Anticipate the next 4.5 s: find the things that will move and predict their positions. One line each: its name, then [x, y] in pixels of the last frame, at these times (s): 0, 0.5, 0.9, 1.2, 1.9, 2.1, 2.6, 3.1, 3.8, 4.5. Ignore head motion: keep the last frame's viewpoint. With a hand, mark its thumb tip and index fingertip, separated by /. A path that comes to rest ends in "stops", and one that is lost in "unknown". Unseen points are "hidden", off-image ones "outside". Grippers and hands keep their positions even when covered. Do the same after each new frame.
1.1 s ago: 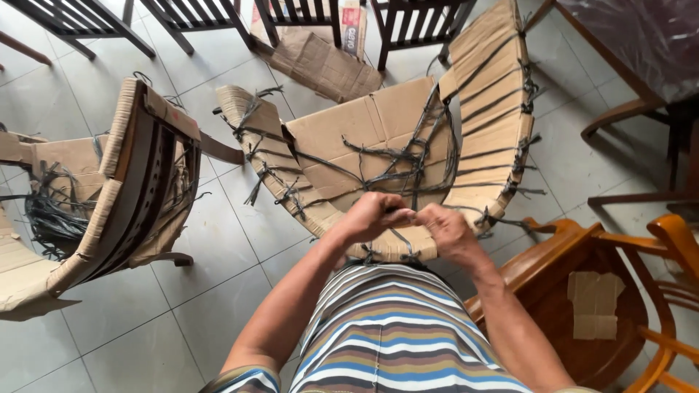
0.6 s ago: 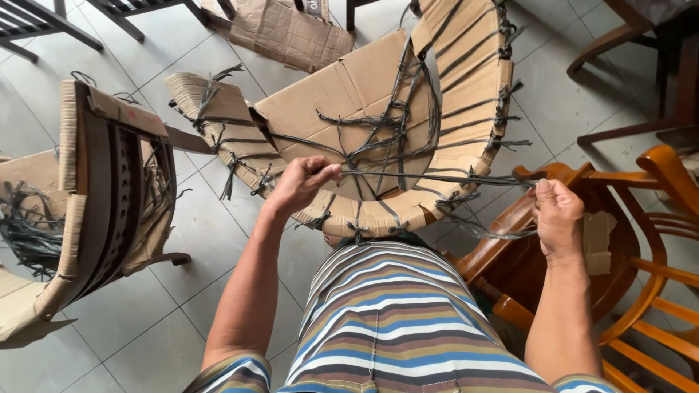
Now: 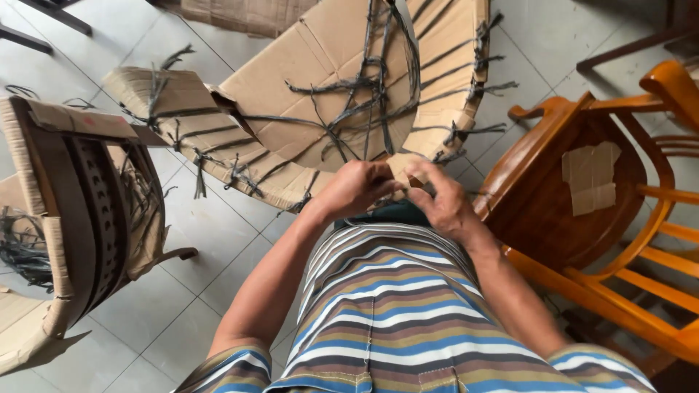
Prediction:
length of black plastic twine: [402, 189] [405, 205] [373, 189] [349, 177] [346, 178] [342, 169] [339, 160] [344, 185] [332, 196] [324, 196]
left hand: [398, 189]/[392, 187] [371, 159]/[369, 167] [370, 173]/[369, 179] [343, 166]/[342, 172] [336, 169]/[324, 177] [333, 166]/[330, 173] [335, 156]/[331, 166] [337, 156]/[338, 156] [327, 164]/[330, 169] [332, 195]/[322, 201]
right hand: [408, 191]/[407, 163] [451, 233]/[442, 237] [406, 221]/[410, 225] [379, 218]/[382, 221] [347, 241]/[348, 238] [339, 247]/[340, 242] [349, 227]/[343, 224] [335, 214]/[338, 226] [298, 237]/[305, 241] [324, 189]/[332, 196]

